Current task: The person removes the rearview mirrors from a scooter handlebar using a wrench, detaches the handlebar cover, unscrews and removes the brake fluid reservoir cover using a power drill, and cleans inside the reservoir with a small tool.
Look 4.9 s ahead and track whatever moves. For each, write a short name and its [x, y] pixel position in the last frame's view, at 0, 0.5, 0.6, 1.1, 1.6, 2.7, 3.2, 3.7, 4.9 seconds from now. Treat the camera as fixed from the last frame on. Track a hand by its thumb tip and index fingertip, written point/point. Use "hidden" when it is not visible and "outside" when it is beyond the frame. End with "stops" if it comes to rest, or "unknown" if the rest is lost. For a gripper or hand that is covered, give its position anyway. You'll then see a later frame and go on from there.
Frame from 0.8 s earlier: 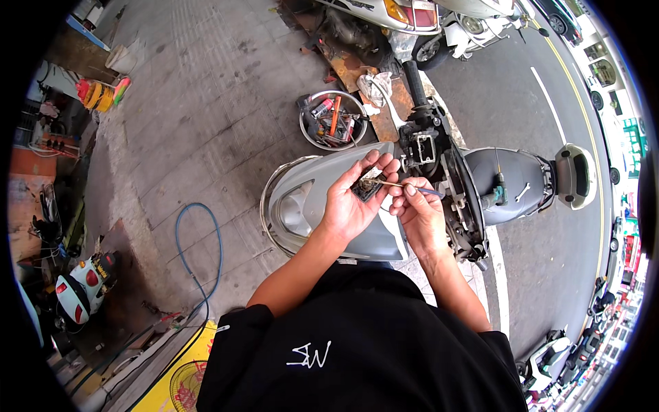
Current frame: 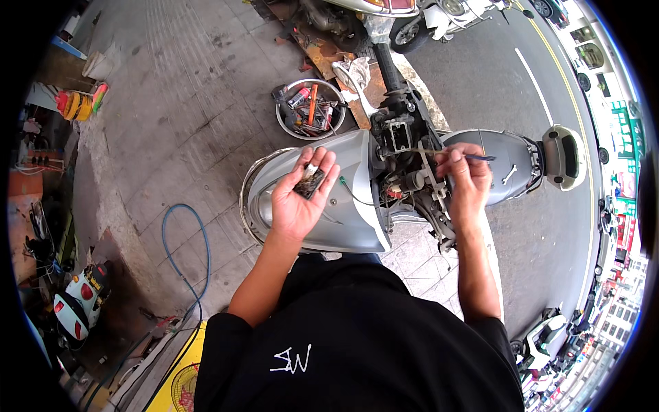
small dark-handled screwdriver: [457, 156] [432, 142] [434, 148] [437, 125] [436, 128] [418, 117] [425, 126] [426, 134] [407, 111]
black brake reservoir cover with white insert: [309, 181] [293, 199] [293, 201] [292, 202] [287, 208] [304, 215] [316, 213] [317, 202] [283, 220]
left hand: [299, 171]/[311, 149] [282, 191]/[288, 172] [281, 192]/[287, 173] [282, 193]/[288, 175] [276, 200]/[281, 181] [294, 208]/[299, 187] [303, 205]/[309, 185] [306, 194]/[311, 174] [278, 210]/[285, 189]
right hand: [448, 151]/[444, 151] [426, 143]/[422, 135] [428, 147]/[423, 141] [429, 129]/[427, 125] [433, 131]/[428, 126] [417, 125]/[414, 120] [422, 134]/[417, 131] [426, 137]/[421, 134] [405, 116]/[401, 114]

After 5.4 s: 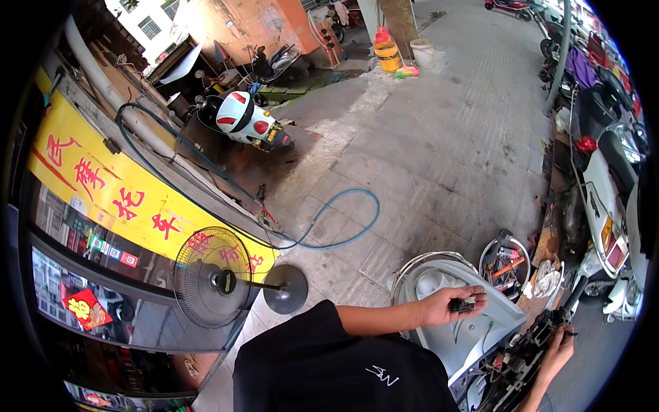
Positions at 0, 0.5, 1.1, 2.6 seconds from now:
small dark-handled screwdriver: [565, 333] [563, 334] [562, 336] [553, 343]
right hand: [564, 328]/[560, 330] [560, 329]/[559, 332] [560, 331]/[559, 332] [551, 341]/[550, 346]

